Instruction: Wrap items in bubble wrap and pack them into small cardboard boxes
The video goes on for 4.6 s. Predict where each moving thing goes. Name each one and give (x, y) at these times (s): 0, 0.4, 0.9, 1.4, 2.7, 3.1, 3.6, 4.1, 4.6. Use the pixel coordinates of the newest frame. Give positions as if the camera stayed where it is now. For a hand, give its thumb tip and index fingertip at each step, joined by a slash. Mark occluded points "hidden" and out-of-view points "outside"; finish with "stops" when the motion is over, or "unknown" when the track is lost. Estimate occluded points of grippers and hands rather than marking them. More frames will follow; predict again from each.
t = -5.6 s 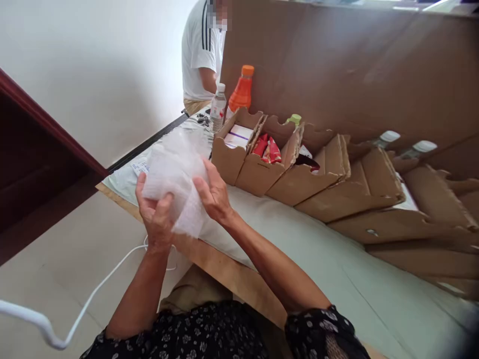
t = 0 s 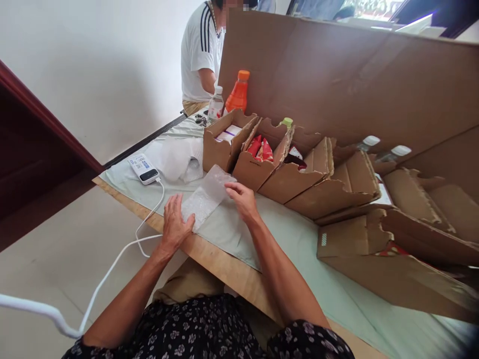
bubble wrap strip: (205, 197) (274, 253) (304, 278) (300, 276) (282, 269) (275, 265) (283, 259) (285, 255) (286, 268)
left hand: (191, 213)/(185, 193) (226, 231)/(234, 223) (263, 245)/(273, 233) (268, 259)/(274, 249) (252, 251)/(252, 237) (257, 261)/(250, 260) (264, 258)/(267, 240) (263, 254)/(268, 237) (267, 262)/(271, 257)
right hand: (226, 188)/(223, 186) (310, 282)/(306, 264) (331, 309)/(326, 288) (339, 313)/(335, 296) (326, 287)/(323, 280) (289, 304)/(307, 275) (287, 277)/(292, 265) (283, 287)/(279, 276) (302, 292)/(297, 283)

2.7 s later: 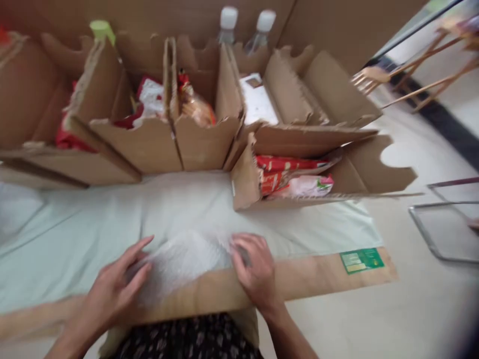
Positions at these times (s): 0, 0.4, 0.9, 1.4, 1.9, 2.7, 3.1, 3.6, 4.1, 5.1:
bubble wrap strip: (186, 261) (171, 268) (187, 245) (189, 237) (190, 256) (188, 248) (197, 263) (234, 282) (249, 252) (280, 192)
cardboard box with red snack packets: (311, 172) (311, 172) (311, 172) (311, 172) (311, 172) (311, 172) (311, 172) (311, 172) (311, 172) (319, 186)
left hand: (148, 262)/(151, 238) (130, 297)/(147, 278) (164, 261)/(164, 234) (171, 249)/(171, 225) (174, 259)/(181, 245) (176, 244)/(179, 233) (181, 283)/(182, 256) (218, 293)/(234, 262) (293, 237)/(320, 168) (274, 225)/(293, 224)
right hand: (236, 243)/(229, 241) (197, 302)/(190, 273) (199, 260)/(204, 238) (195, 278)/(189, 267) (208, 276)/(204, 267) (195, 248)/(193, 233) (204, 266)/(205, 262) (249, 296)/(240, 290) unknown

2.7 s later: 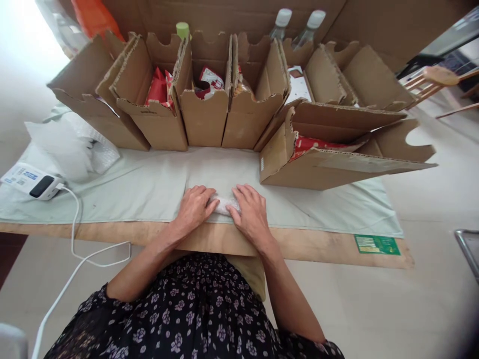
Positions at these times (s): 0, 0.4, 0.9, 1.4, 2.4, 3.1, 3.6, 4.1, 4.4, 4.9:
bubble wrap strip: (223, 204) (235, 208) (263, 223) (279, 203) (311, 159) (288, 180) (272, 193) (272, 193) hidden hidden
cardboard box with red snack packets: (337, 150) (337, 150) (337, 150) (337, 150) (347, 157) (352, 151) (304, 187) (371, 197) (376, 193) (382, 190)
left hand: (214, 200)/(215, 194) (224, 217)/(222, 205) (249, 233)/(264, 212) (322, 172)/(349, 118) (306, 176)/(321, 176) (284, 171)/(285, 139) (251, 212)/(244, 188) (305, 242)/(305, 192) (339, 265)/(365, 215) (293, 226)/(308, 199)
right hand: (229, 205)/(227, 195) (240, 211)/(239, 211) (276, 231)/(269, 226) unknown

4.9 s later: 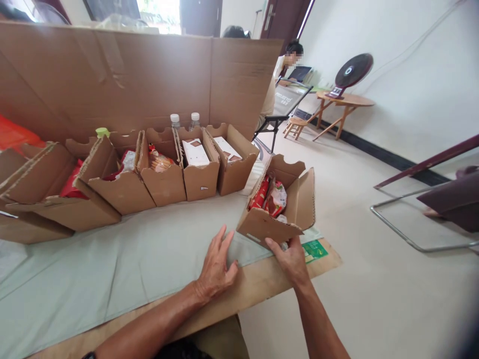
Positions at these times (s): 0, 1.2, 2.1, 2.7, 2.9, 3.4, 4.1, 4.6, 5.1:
cardboard box with red snack packets: (278, 204) (253, 156) stops
cardboard box with white carton: (233, 160) (229, 158) (282, 246) (182, 202) stops
bubble wrap strip: hidden hidden hidden hidden hidden outside (132, 298) (141, 283) (169, 272)
left hand: (231, 262)/(232, 230) (228, 261)/(236, 245) (226, 269)/(218, 230) (120, 261)/(115, 239) (109, 282)/(112, 258) (128, 282)/(135, 267) (70, 279)/(110, 273) (77, 279)/(76, 272) (76, 293)/(67, 273)
right hand: (268, 237)/(277, 225) (242, 174)/(238, 161) (294, 289)/(307, 258) (197, 249)/(203, 237) (96, 265)/(88, 260) outside (155, 276)/(153, 282) (187, 294)/(193, 290) (224, 241)/(224, 233)

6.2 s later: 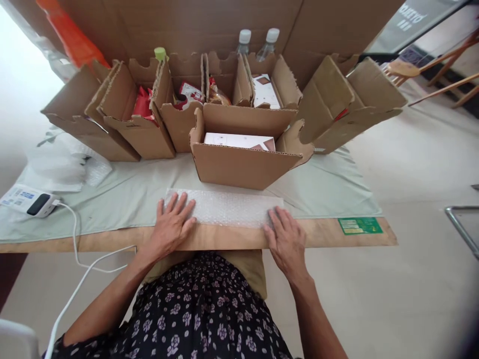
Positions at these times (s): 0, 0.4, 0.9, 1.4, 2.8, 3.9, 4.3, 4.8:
bubble wrap strip: (225, 208) (225, 208) (224, 215) (194, 215) (186, 205) (184, 206) (178, 217) (276, 178)
left hand: (192, 215)/(194, 201) (192, 217)/(197, 206) (169, 209)/(172, 207) (181, 183)/(182, 169) (179, 222)/(182, 214) (175, 207)/(174, 197) (178, 221)/(181, 213) (216, 185)/(216, 161)
right hand: (268, 223)/(268, 209) (237, 221)/(233, 211) (270, 212)/(273, 212) (210, 244)/(209, 227) (197, 221)/(195, 210) (195, 215)/(188, 204) (191, 222)/(185, 218) (294, 186)/(298, 167)

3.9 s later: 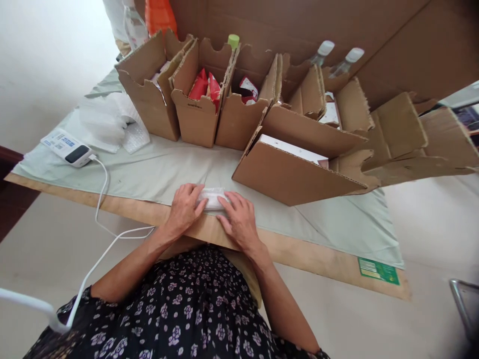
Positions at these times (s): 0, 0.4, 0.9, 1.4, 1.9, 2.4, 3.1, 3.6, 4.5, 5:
cardboard box with white carton: (301, 162) (301, 162) (301, 162) (309, 164) (307, 163) (308, 160) (315, 166) stops
bubble wrap strip: (213, 199) (210, 209) (348, 204) (383, 150) (350, 164) (355, 162) (345, 165) (375, 163) (338, 176) (342, 178)
left hand: (203, 197)/(204, 187) (213, 213)/(212, 205) (286, 193)/(287, 168) (283, 162)/(294, 158) (284, 160)/(293, 158) (284, 161)/(293, 158) (292, 161)/(292, 160) (358, 160)/(352, 170) (327, 163)/(316, 173) (264, 133)/(260, 108)
right hand: (220, 211)/(216, 198) (222, 218)/(215, 211) (372, 218)/(380, 201) (407, 148)/(410, 145) (366, 163)/(373, 173) (349, 158)/(359, 167) (351, 167)/(343, 167) (375, 155)/(367, 146) (343, 174)/(339, 182) (394, 208)/(394, 192)

